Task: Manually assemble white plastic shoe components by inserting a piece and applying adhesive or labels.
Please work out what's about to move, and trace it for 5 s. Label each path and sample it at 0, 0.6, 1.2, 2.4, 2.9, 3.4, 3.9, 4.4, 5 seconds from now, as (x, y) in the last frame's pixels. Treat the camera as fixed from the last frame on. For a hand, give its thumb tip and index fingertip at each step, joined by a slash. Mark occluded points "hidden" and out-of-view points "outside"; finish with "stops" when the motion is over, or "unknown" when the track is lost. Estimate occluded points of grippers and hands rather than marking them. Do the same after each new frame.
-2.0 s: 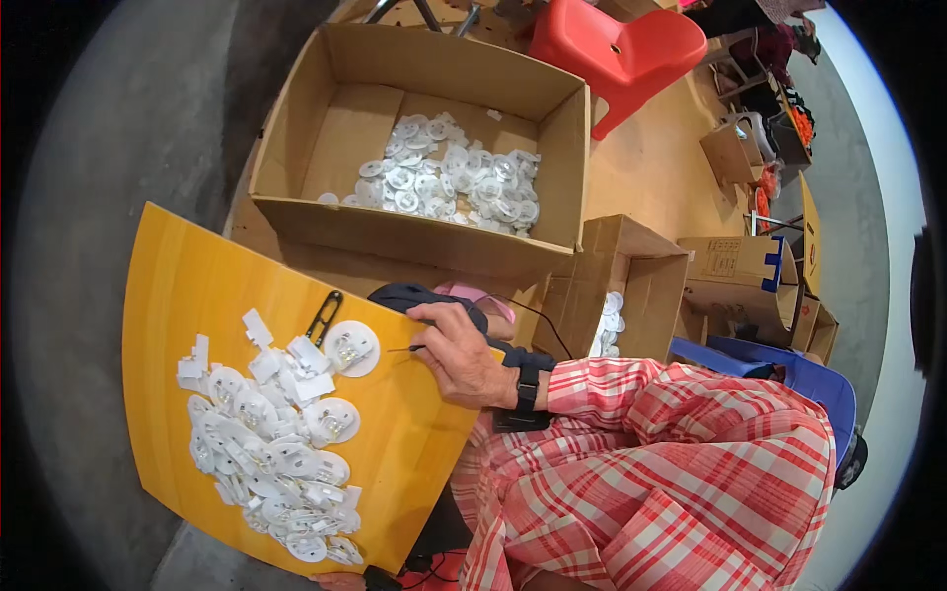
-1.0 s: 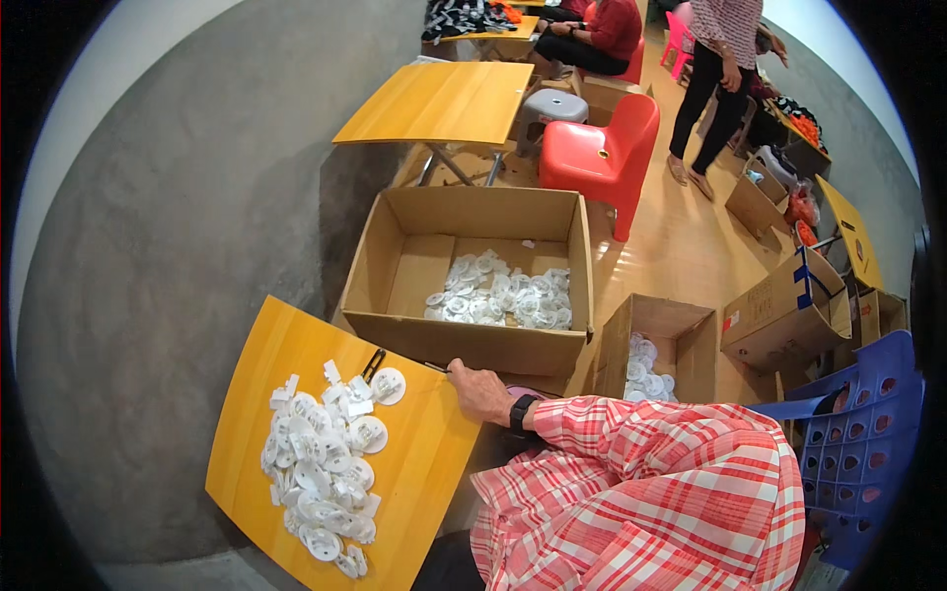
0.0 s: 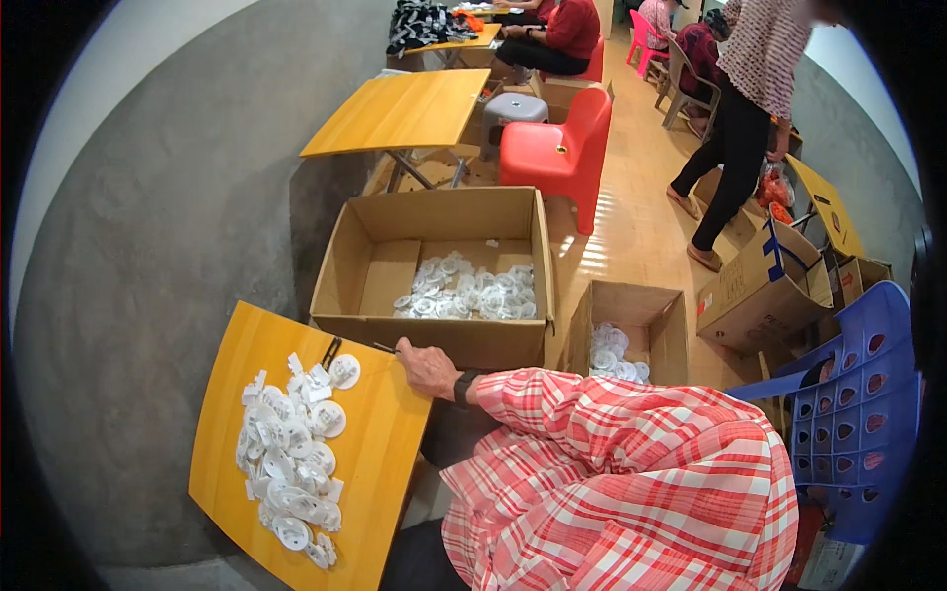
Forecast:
small black screwdriver: (385, 349) (384, 341) (384, 334) (386, 335) (388, 335) (386, 348) (373, 383) (367, 390) (367, 388)
round white plastic disc: (317, 556) (317, 556) (317, 556) (317, 556) (317, 556) (322, 539) (319, 550) (329, 532) (338, 519)
left hand: (309, 555)/(291, 552) outside (321, 577)/(336, 581) (322, 576)/(332, 579) (326, 563)/(325, 576) (327, 522)/(315, 529) (323, 537)/(321, 536) (326, 529)/(333, 515) (338, 521)/(335, 498)
right hand: (405, 358)/(407, 350) (382, 365)/(380, 354) (393, 338)/(402, 332) (397, 340)/(403, 332) (396, 341)/(400, 331) (391, 346)/(391, 339) (384, 372)/(377, 369) (375, 383)/(367, 379) (351, 477)/(334, 474)

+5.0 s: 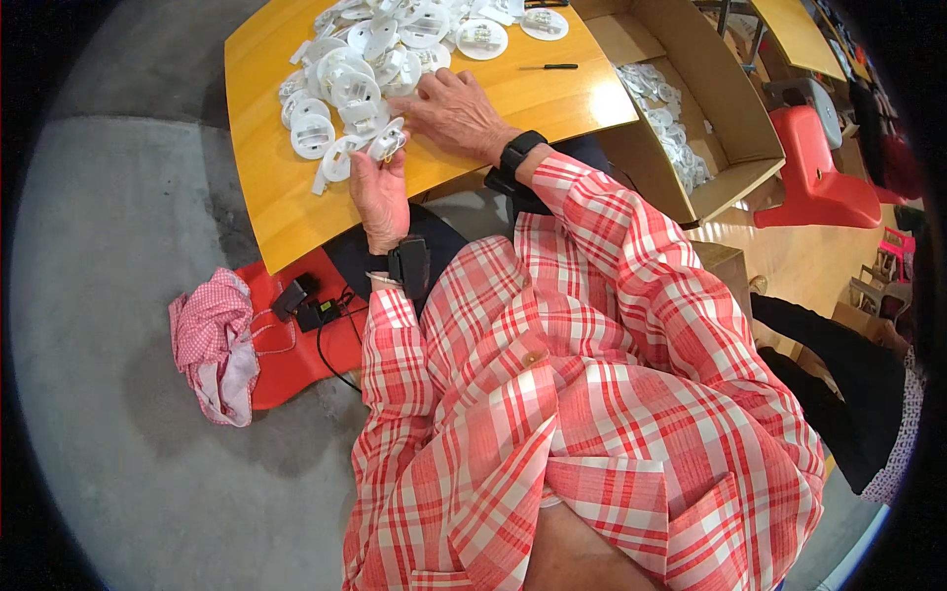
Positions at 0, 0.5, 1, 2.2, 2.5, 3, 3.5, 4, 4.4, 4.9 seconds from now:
round white plastic disc: (386, 140) (415, 140) (422, 141) (422, 139) (431, 131) (429, 139) (424, 139) (353, 40) outside (166, 0)
small white rectangular cover: (430, 105) (452, 107) (452, 108) (451, 112) (458, 106) (452, 104) (426, 127) hidden hidden hidden
left hand: (347, 155)/(371, 127) (435, 155)/(398, 126) (447, 155)/(398, 122) (449, 153)/(401, 123) (429, 146)/(407, 126) (413, 141)/(401, 125) (407, 126)/(393, 109) (325, 64)/(326, 32) unknown
right hand: (412, 123)/(399, 103) (453, 114)/(450, 91) (452, 115)/(451, 94) (459, 105)/(464, 97) (459, 104)/(466, 98) (461, 94)/(468, 89) (433, 122)/(439, 118) (394, 9)/(408, 7) unknown

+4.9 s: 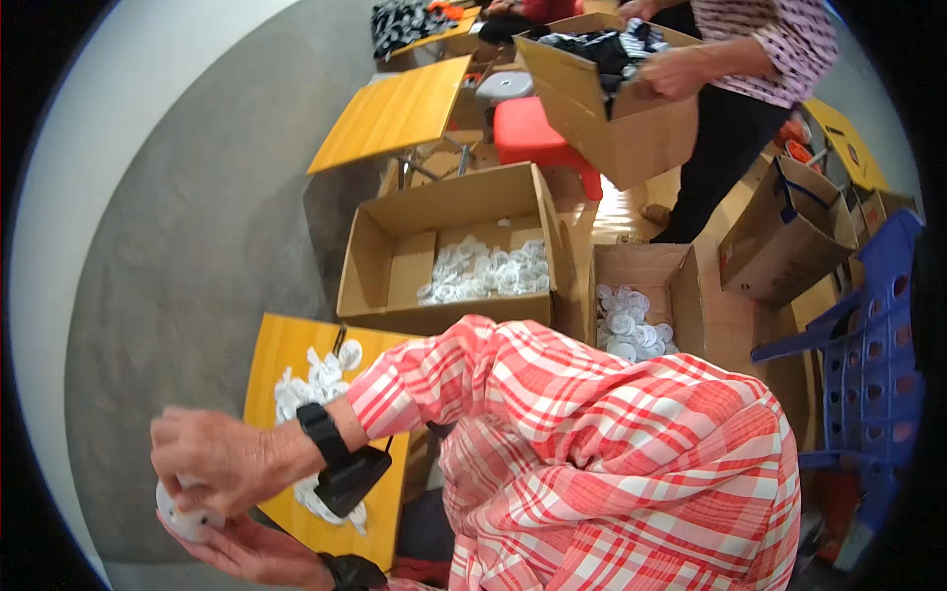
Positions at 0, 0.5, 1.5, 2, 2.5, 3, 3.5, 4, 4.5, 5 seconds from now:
round white plastic disc: (188, 510) (247, 491) (269, 493) (272, 492) (282, 495) (289, 495) (301, 504) (311, 492) (324, 489) (329, 488)
small white rectangular cover: hidden (242, 459) (266, 496) (267, 495) (279, 497) (285, 498) (302, 502) (308, 493) (320, 488) (326, 487)
left hand: (197, 523)/(169, 501) (257, 501)/(223, 483) (278, 505)/(248, 495) (279, 504)/(252, 495) (292, 520)/(258, 496) (298, 519)/(265, 501) (290, 513)/(277, 501) (309, 496)/(292, 485) (320, 490)/(304, 483) (319, 486)/(316, 481)
right hand: (194, 508)/(190, 489) (233, 456)/(232, 444) (264, 477)/(263, 466) (265, 477)/(267, 469) (276, 477)/(275, 467) (284, 480)/(279, 471) (315, 491)/(301, 475) (311, 486)/(313, 472) (317, 482)/(325, 467) (335, 478)/(333, 470)

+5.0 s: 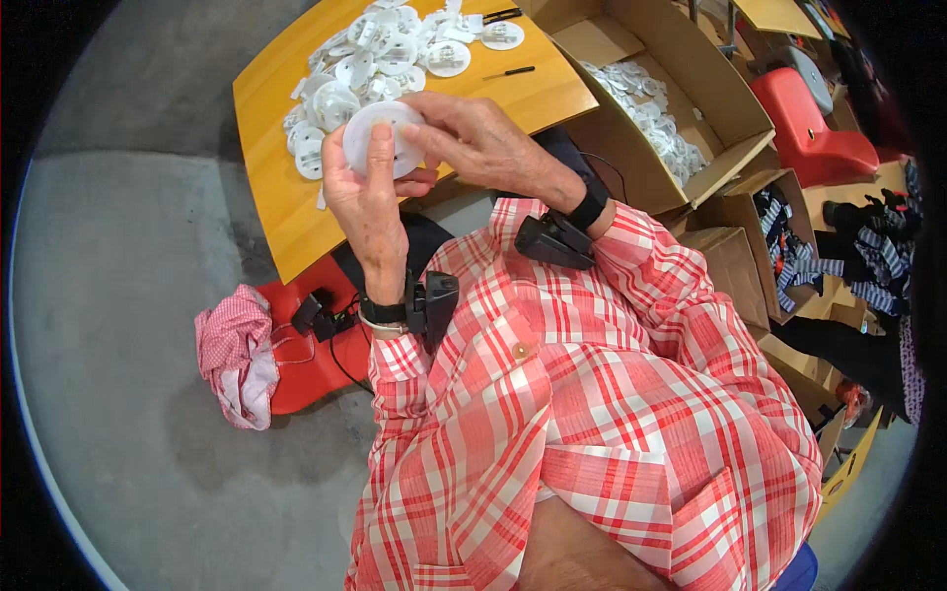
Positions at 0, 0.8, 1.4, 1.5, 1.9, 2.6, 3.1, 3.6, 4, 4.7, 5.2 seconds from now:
round white plastic disc: (383, 140) (389, 150) (410, 138) (406, 132) (348, 93) (460, 116) (481, 127) (472, 129) (582, 132) (675, 311) hidden
small white rectangular cover: (382, 136) hidden hidden hidden hidden (459, 114) (482, 123) (475, 131) (584, 131) hidden hidden
left hand: (380, 128)/(372, 120) (379, 133)/(371, 128) (396, 123)/(384, 116) (393, 114)/(386, 109) (327, 84)/(328, 76) (435, 102)/(451, 99) (478, 120)/(475, 104) (466, 120)/(454, 105) (476, 150)/(466, 130) (451, 184)/(449, 177) (446, 200)/(444, 191)
right hand: (407, 135)/(404, 124) (407, 143)/(414, 140) (426, 138)/(424, 118) (423, 131)/(423, 115) (380, 82)/(384, 68) (512, 89)/(469, 98) (507, 116)/(490, 118) (491, 114)/(487, 114) (610, 139)/(594, 141) (690, 304)/(681, 307) (673, 307)/(663, 315)

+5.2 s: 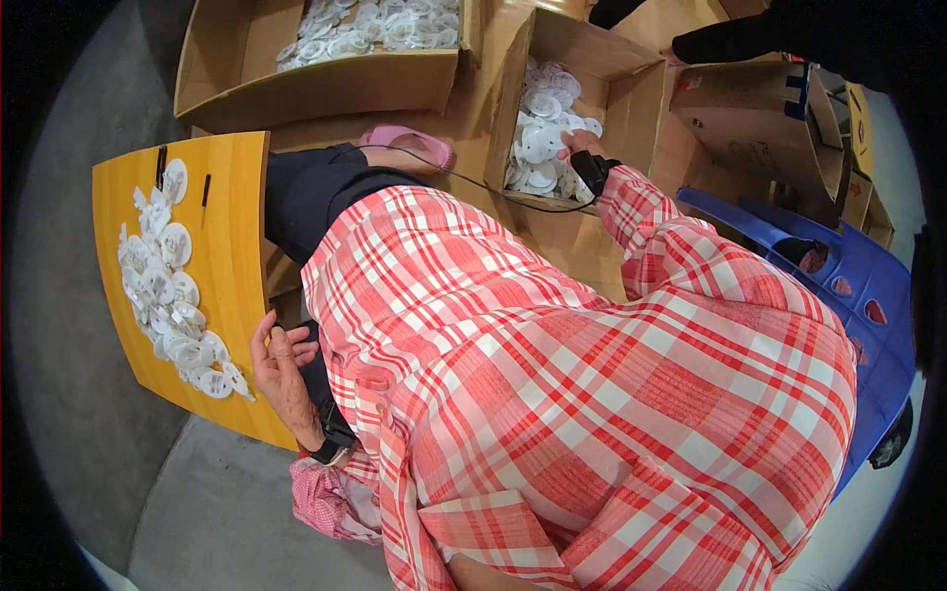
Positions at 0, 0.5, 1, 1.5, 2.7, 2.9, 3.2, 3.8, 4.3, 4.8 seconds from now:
round white plastic disc: (235, 378) (235, 378) (235, 378) (235, 378) (241, 361) (239, 349) (240, 317) (263, 424) (217, 346) (220, 310)
small white rectangular cover: (249, 396) (249, 396) (249, 396) (249, 396) (249, 396) (249, 396) (249, 396) (240, 367) (217, 273) (218, 250)
left hand: (274, 329)/(273, 313) (283, 339)/(281, 322) (301, 345)/(294, 330) (263, 368)/(263, 364) (244, 361)/(242, 360) (238, 348)/(239, 343) (234, 315)/(233, 315) (260, 426)/(266, 420) (209, 349)/(216, 344) (213, 311)/(218, 305)
right hand: (563, 130)/(564, 143) (552, 138)/(550, 140) (535, 96)/(535, 97) (473, 114)/(476, 110) (319, 161)/(316, 156) (268, 212)/(266, 207) (226, 242)/(225, 232) (243, 360)/(230, 360) (235, 272)/(227, 277) (205, 217)/(195, 214)

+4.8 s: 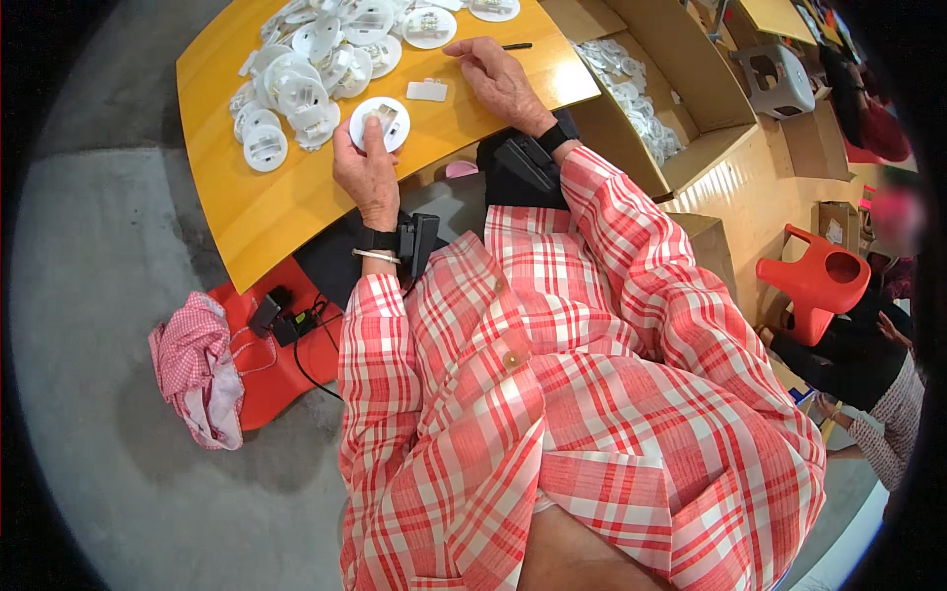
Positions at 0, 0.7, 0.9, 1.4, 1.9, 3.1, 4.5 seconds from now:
round white plastic disc: (379, 126) (380, 117) (374, 118) (353, 126) (372, 119) (382, 124) (384, 130)
small white rectangular cover: (426, 92) (438, 88) (438, 86) (435, 91) (406, 97) (381, 126) (388, 128)
left hand: (371, 118)/(368, 118) (376, 130)/(365, 111) (364, 131)/(362, 112) (308, 144)/(342, 112) (366, 133)/(352, 103) (394, 137)/(376, 108) (373, 130)/(378, 112)
right hand: (458, 65)/(451, 52) (440, 81)/(441, 71) (442, 78)/(446, 70) (442, 85)/(444, 75) (408, 94)/(409, 89) (392, 112)/(393, 103) (397, 118)/(398, 106)

